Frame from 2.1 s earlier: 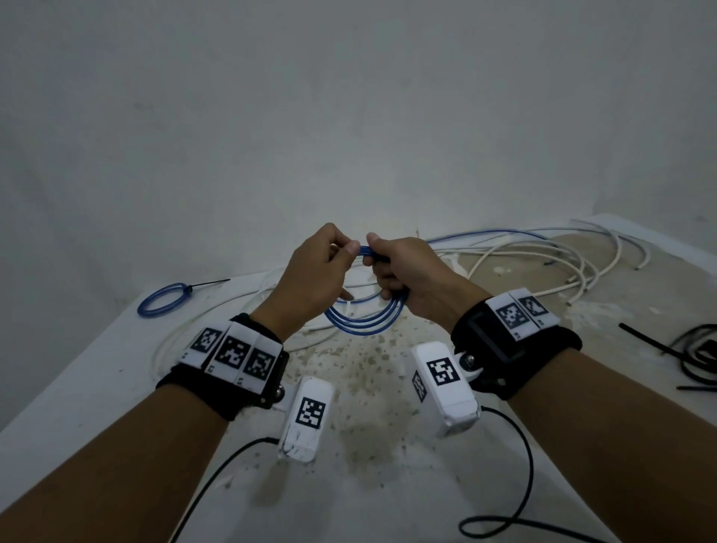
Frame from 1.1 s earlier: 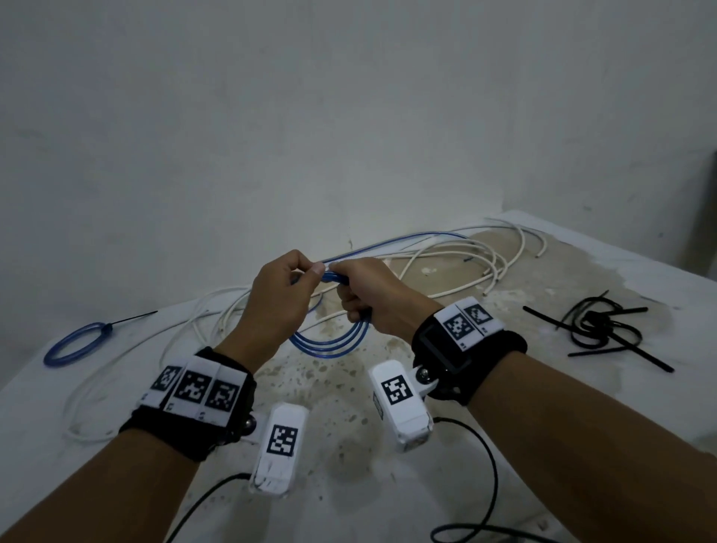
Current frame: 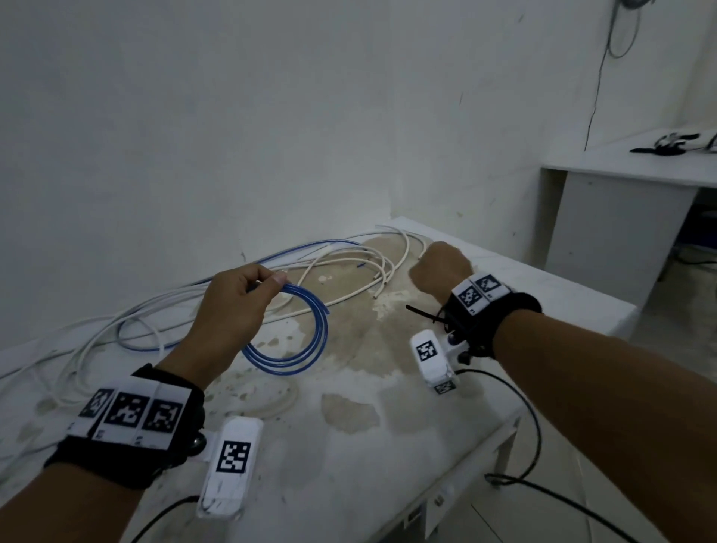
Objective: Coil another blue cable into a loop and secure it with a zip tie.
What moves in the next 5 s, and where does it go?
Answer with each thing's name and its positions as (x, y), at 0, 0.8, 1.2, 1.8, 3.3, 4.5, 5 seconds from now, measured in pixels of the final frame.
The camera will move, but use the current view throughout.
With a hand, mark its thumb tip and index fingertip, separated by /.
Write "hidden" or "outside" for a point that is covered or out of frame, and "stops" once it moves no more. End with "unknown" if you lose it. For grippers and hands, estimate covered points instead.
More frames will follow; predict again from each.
blue cable: (286, 329) (277, 333) (266, 333) (198, 349) (75, 345) (98, 341) (96, 344)
black zip tie: hidden (444, 282) (431, 247) (216, 280) (36, 305) (80, 305) (84, 305)
left hand: (283, 270)/(289, 287) (271, 273)/(280, 288) (258, 273)/(271, 287) (179, 287)/(189, 306) (35, 301)/(36, 319) (55, 287)/(67, 308) (60, 289)/(74, 310)
right hand: (420, 266)/(423, 276) (470, 272)/(475, 279) (452, 249)/(453, 247) (216, 241)/(223, 250) (41, 326)/(31, 317) (71, 278)/(68, 277) (75, 276)/(85, 280)

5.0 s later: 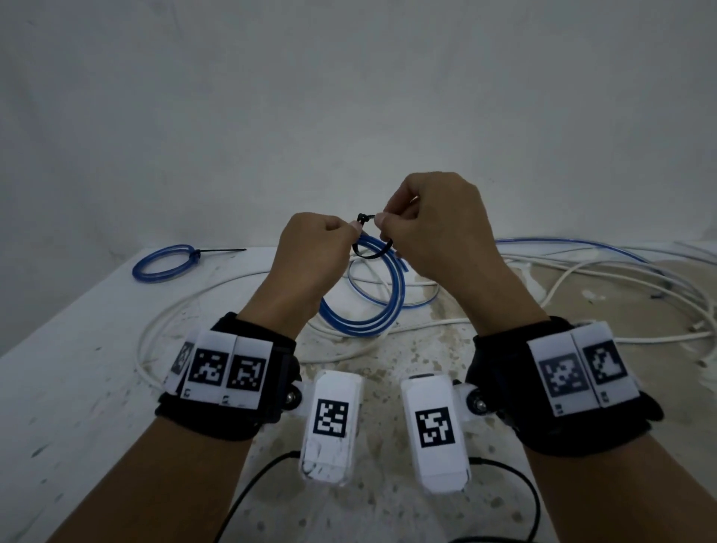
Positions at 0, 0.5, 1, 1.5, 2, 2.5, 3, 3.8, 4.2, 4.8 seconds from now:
blue cable: (363, 287) (359, 282) (362, 287) (391, 304) (396, 301) (415, 304) (412, 296) (418, 312) (403, 283) (243, 225)
black zip tie: (370, 243) (365, 240) (373, 245) (397, 244) (402, 227) (425, 221) (415, 206) (424, 218) (418, 197) (332, 112)
left hand: (356, 217)/(354, 243) (353, 213)/(354, 237) (371, 214)/(384, 234) (391, 227)/(409, 242) (391, 222)/(408, 239) (409, 228)/(423, 247) (397, 219)/(417, 232) (411, 241)/(421, 264) (401, 209)/(415, 232) (295, 103)/(296, 152)
right hand: (377, 208)/(383, 217) (385, 210)/(373, 212) (378, 206)/(382, 220) (400, 216)/(399, 220) (396, 201)/(396, 221) (426, 194)/(426, 224) (405, 199)/(405, 216) (414, 217)/(416, 230) (423, 180)/(414, 200) (322, 99)/(304, 155)

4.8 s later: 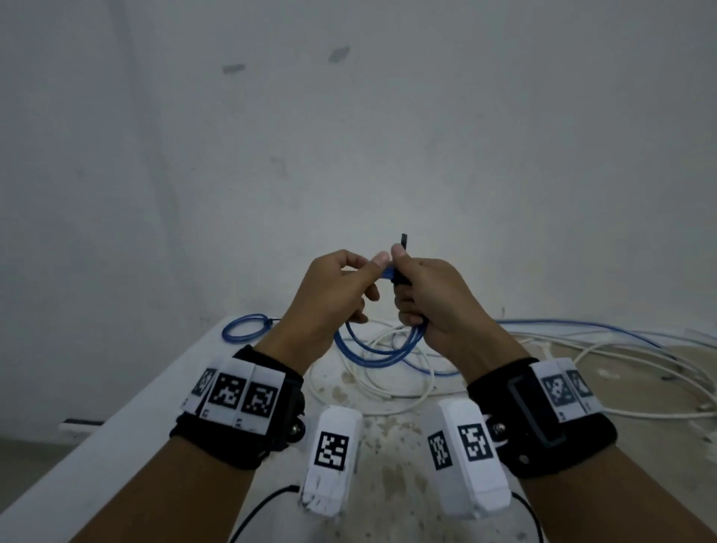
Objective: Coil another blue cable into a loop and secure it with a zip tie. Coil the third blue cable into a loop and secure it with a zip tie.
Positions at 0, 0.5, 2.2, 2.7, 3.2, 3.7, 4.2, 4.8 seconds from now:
blue cable: (380, 322) (334, 304) (230, 339) (230, 323) (244, 326) stops
black zip tie: (403, 255) (393, 256) (269, 301) (274, 296) (285, 301) (286, 313) stops
left hand: (383, 250)/(377, 271) (299, 254)/(326, 277) (198, 314)/(216, 326) (196, 306)/(211, 315) (212, 339)/(209, 346) (225, 329)/(226, 332) (354, 329)/(359, 338) (409, 356)/(409, 361)
right hand: (396, 244)/(385, 274) (377, 249)/(357, 276) (242, 317)/(244, 323) (246, 312)/(249, 314) (259, 316)/(267, 315) (291, 305)/(296, 313) (437, 339)/(452, 347) (456, 374)/(466, 375)

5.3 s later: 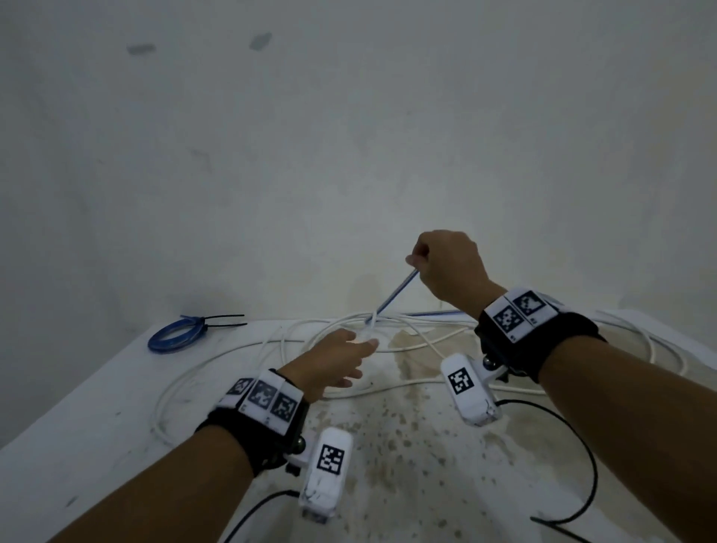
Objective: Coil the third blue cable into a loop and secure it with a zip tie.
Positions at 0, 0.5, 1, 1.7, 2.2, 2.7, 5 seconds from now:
blue cable: (394, 294) (407, 285) (373, 299) (335, 293) (372, 270) (384, 289) (220, 191)
left hand: (376, 335)/(358, 335) (366, 347)/(356, 354) (379, 252)/(384, 279) (266, 217)/(270, 253) (329, 303)/(323, 316) (402, 317)/(392, 335) (179, 150)/(217, 187)
right hand: (411, 254)/(418, 261) (442, 228)/(431, 214) (409, 266)/(420, 236) (389, 329)/(395, 341) (390, 312)/(391, 330) (397, 337)/(398, 346) (315, 278)/(297, 339)

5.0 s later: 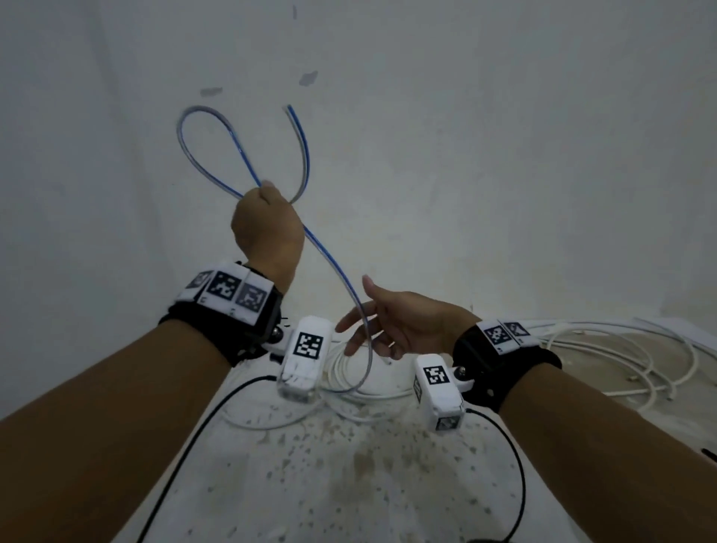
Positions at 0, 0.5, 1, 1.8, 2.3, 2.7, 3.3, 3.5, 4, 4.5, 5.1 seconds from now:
blue cable: (274, 207) (358, 267) (400, 383) (367, 411) (437, 373) (464, 335) (416, 329) (409, 336) (410, 337) (404, 338) (399, 339)
left hand: (255, 176)/(280, 205) (334, 242)/(330, 261) (336, 316)/(349, 323) (357, 316)/(350, 334) (362, 292)/(361, 265) (418, 329)/(429, 329) (386, 280)/(394, 284) (399, 275)/(405, 280) (401, 286)/(412, 294) (390, 291)/(401, 293) (390, 286)/(394, 301)
right hand: (359, 279)/(343, 331) (433, 291)/(432, 284) (486, 326)/(485, 327) (442, 376)/(443, 380) (523, 311)/(518, 311) (510, 286)/(500, 282) (456, 272)/(436, 280) (420, 268)/(409, 288) (419, 287)/(409, 292) (414, 295)/(406, 296) (413, 297)/(412, 302)

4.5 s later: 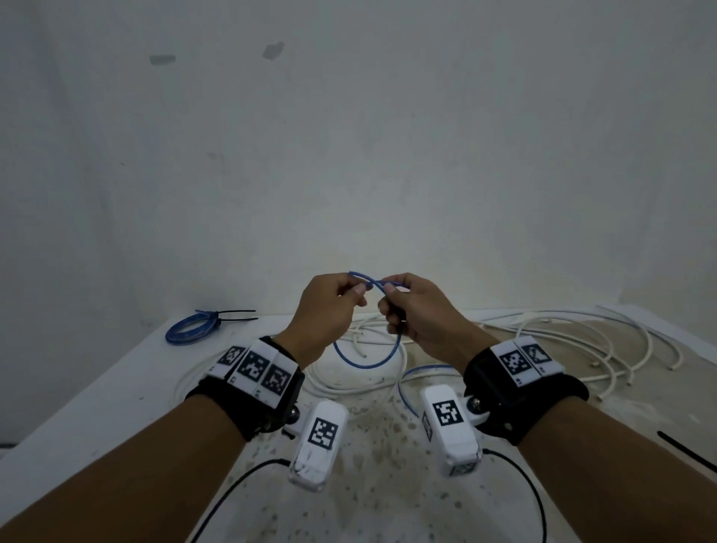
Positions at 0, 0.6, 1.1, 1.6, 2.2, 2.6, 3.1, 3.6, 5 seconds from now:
blue cable: (374, 330) (370, 332) (372, 335) (375, 339) (404, 292) (437, 272) (471, 270) (422, 279) (358, 293)
left hand: (360, 282)/(372, 284) (360, 276)/(365, 292) (364, 276)/(370, 293) (363, 272)/(366, 295) (384, 315)/(385, 362) (401, 305)/(412, 298) (427, 281)/(437, 280) (395, 240)/(409, 259) (350, 234)/(358, 249)
right hand: (386, 286)/(377, 287) (384, 288)/(383, 293) (375, 278)/(391, 304) (365, 286)/(371, 312) (415, 237)/(418, 258) (473, 229)/(466, 248) (516, 227)/(509, 245) (452, 251)/(450, 270) (421, 229)/(418, 261)

